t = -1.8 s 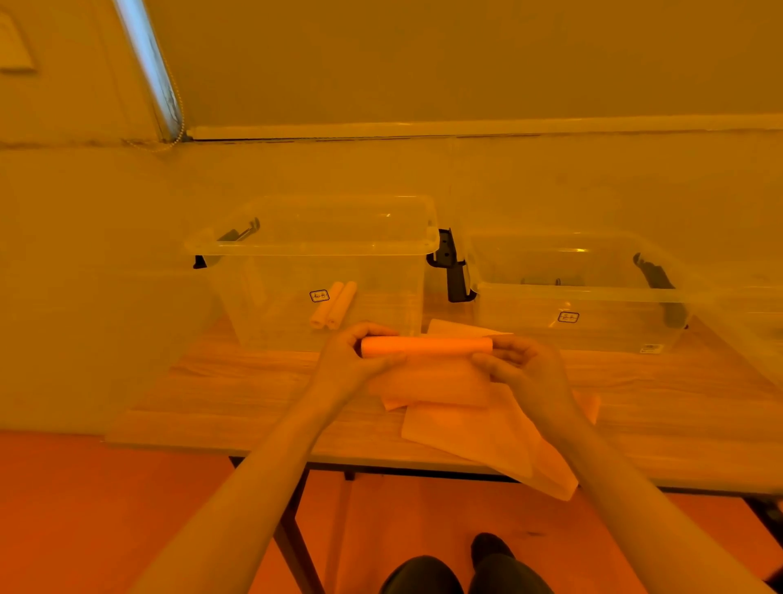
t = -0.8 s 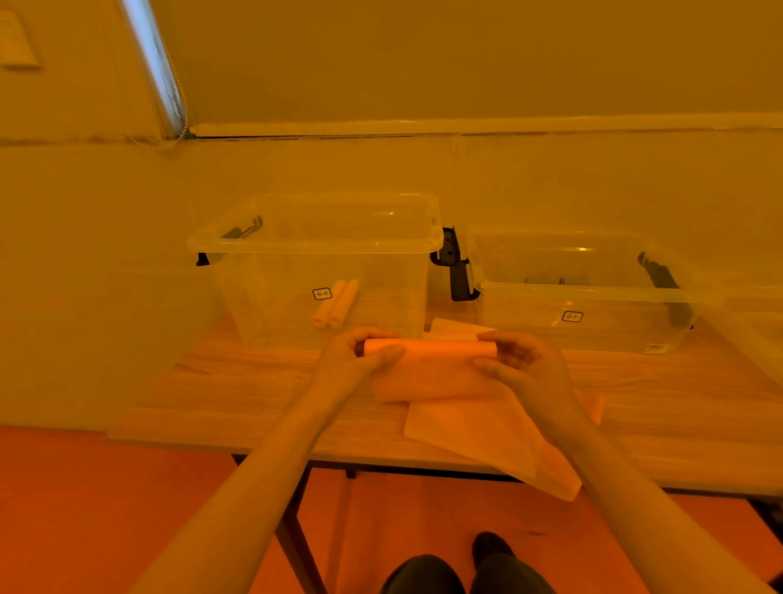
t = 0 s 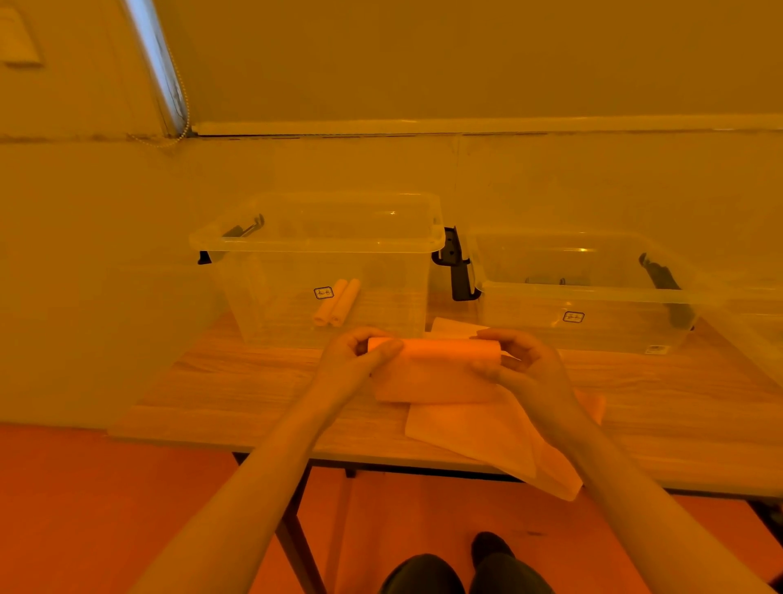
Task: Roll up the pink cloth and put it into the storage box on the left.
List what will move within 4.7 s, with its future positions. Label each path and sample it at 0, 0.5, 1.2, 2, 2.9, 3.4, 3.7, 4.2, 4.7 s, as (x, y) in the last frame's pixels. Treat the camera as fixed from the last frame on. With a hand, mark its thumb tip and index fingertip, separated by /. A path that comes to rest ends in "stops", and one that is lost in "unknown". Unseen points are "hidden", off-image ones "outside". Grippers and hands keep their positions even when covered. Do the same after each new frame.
left hand: (401, 340)/(401, 336) (402, 347)/(401, 338) (409, 354)/(402, 338) (412, 359)/(414, 338) (414, 362)/(412, 338) (413, 354)/(413, 337) (414, 361)/(415, 340) (417, 361)/(415, 341) (409, 355)/(413, 345)
right hand: (472, 359)/(478, 329) (470, 366)/(474, 339) (473, 359)/(483, 328) (471, 358)/(470, 342) stops

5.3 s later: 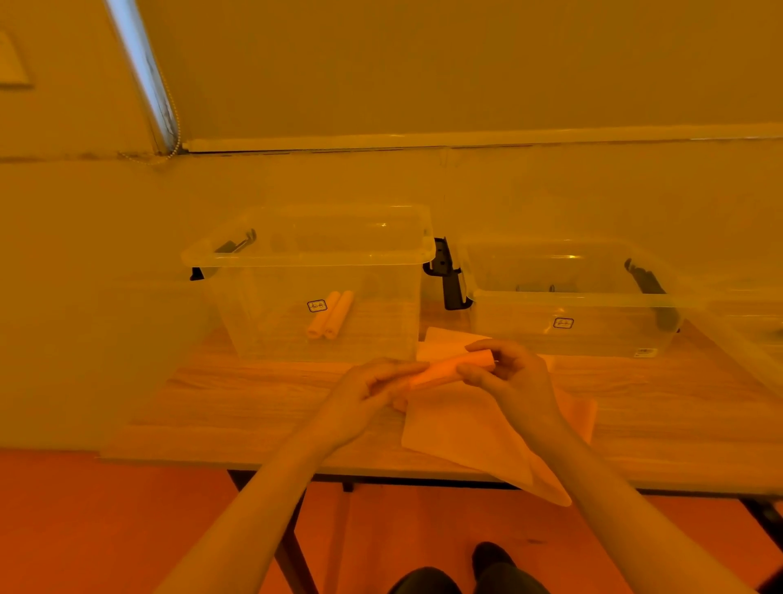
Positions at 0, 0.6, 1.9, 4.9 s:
pink cloth: (440, 371) (428, 349) (394, 205) (356, 318)
left hand: (411, 383)/(429, 360) (400, 372)/(411, 339) (385, 196)/(384, 171) (332, 260)/(329, 261)
right hand: (459, 367)/(465, 346) (444, 345)/(470, 303) (386, 173)/(388, 149) (359, 253)/(354, 247)

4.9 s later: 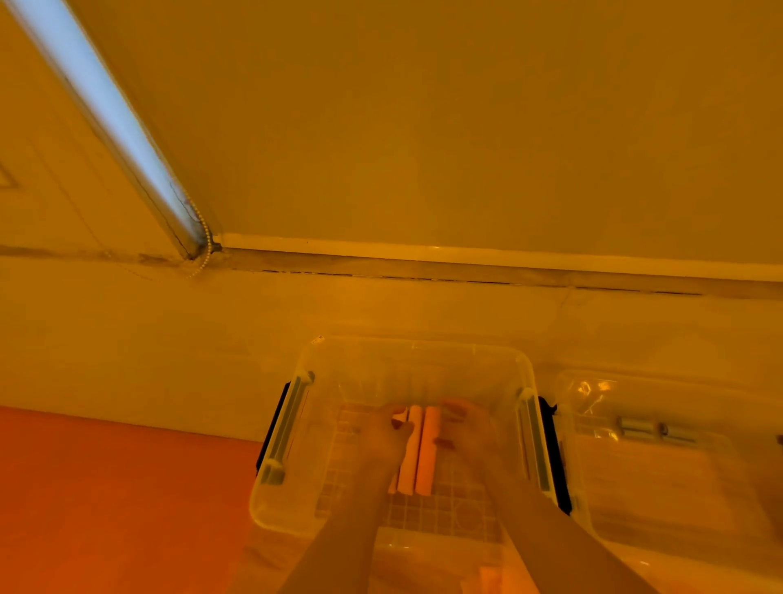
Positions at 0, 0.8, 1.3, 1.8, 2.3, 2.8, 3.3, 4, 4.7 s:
pink cloth: (515, 576) (515, 576) (515, 576) (515, 576) (515, 576) (535, 579) outside outside outside
left hand: (407, 421)/(401, 407) (507, 467)/(511, 440) outside outside outside outside outside outside outside
right hand: (440, 419)/(434, 410) (567, 499)/(568, 453) outside outside outside outside outside outside outside

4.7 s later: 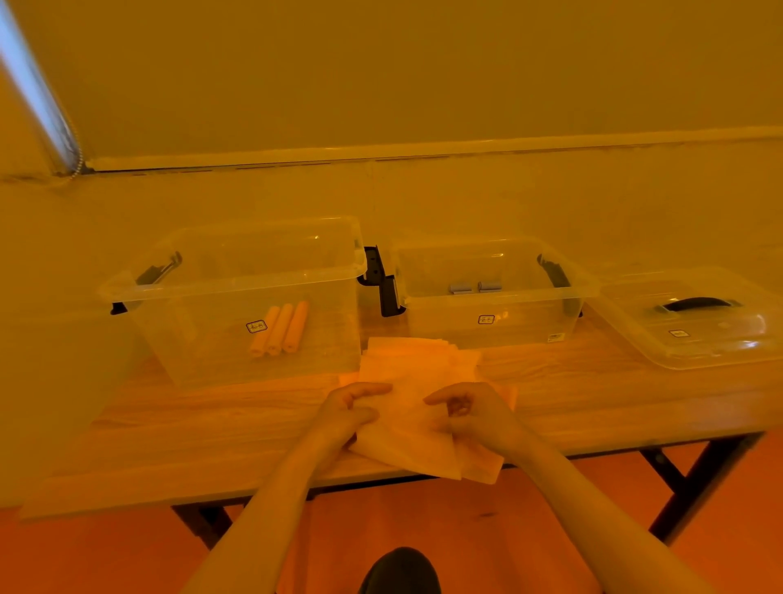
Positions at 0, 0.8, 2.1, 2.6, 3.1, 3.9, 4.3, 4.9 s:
pink cloth: (407, 407) (402, 392) (315, 261) (330, 305) (333, 324) (334, 330) (340, 344) (328, 311)
left hand: (380, 412)/(392, 383) (369, 357)/(372, 344) (260, 153)/(263, 134) (264, 239)/(269, 219) (279, 270)/(283, 249) (304, 343)/(310, 326) (334, 384)/(343, 365) (277, 220)/(283, 196)
right hand: (433, 420)/(424, 398) (426, 351)/(420, 343) (321, 148)/(318, 140) (342, 210)/(343, 200) (374, 260)/(368, 255) (359, 336)/(353, 337) (380, 368)/(370, 361) (350, 226)/(340, 207)

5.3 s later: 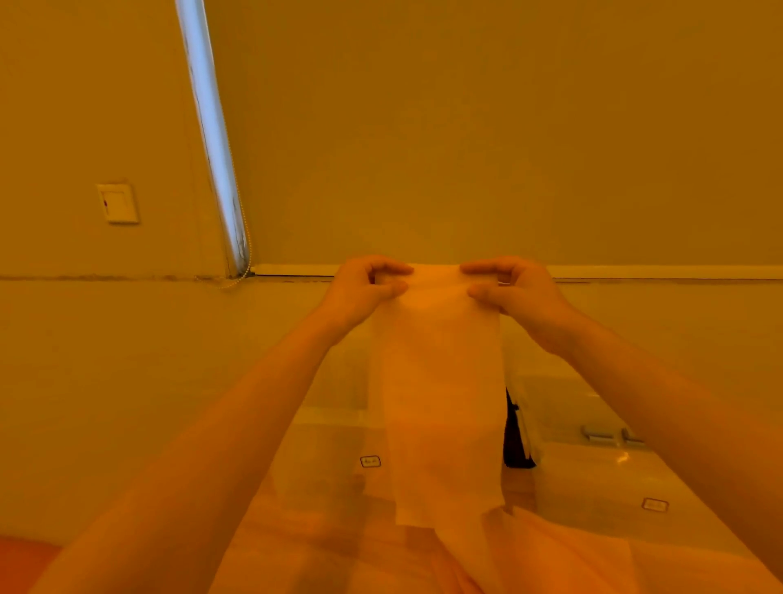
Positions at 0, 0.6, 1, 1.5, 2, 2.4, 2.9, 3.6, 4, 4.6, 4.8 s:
pink cloth: (440, 386) (442, 444) (443, 473) (441, 483) (444, 495) (443, 510) stops
left hand: (404, 283)/(409, 266) (392, 367)/(400, 344) (390, 400)/(396, 384) (398, 475)/(406, 453) (407, 558)/(415, 541) outside/(407, 590) outside outside outside outside outside
right hand: (470, 289)/(462, 266) (465, 363)/(459, 352) (514, 411)/(505, 414) (486, 479)/(477, 471) (508, 569)/(501, 551) outside outside outside outside outside outside

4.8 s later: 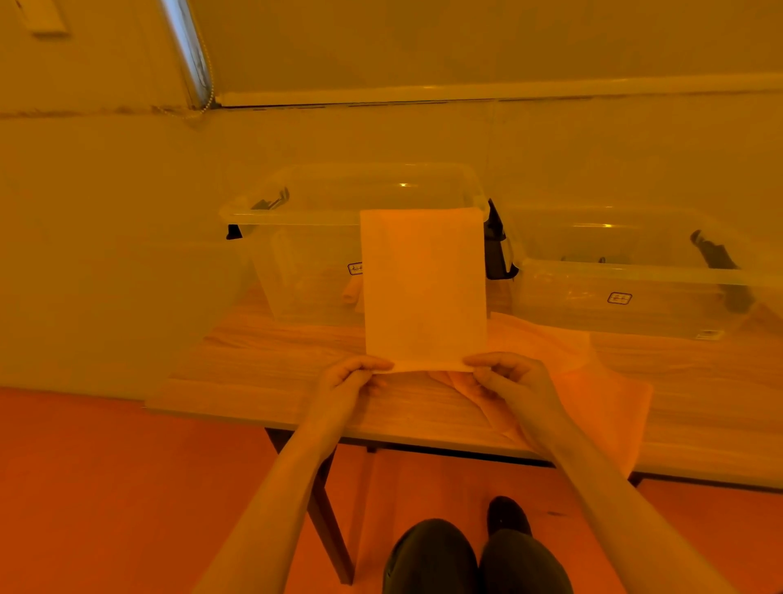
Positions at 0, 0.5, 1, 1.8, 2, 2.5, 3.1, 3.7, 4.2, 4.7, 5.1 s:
left hand: (368, 369)/(389, 366) (384, 367)/(389, 358) (376, 362)/(384, 355) (380, 364)/(388, 356) (378, 364)/(387, 358) (379, 368)/(383, 362) (377, 365)/(384, 360) (383, 371)/(384, 359) (375, 364)/(380, 357) stops

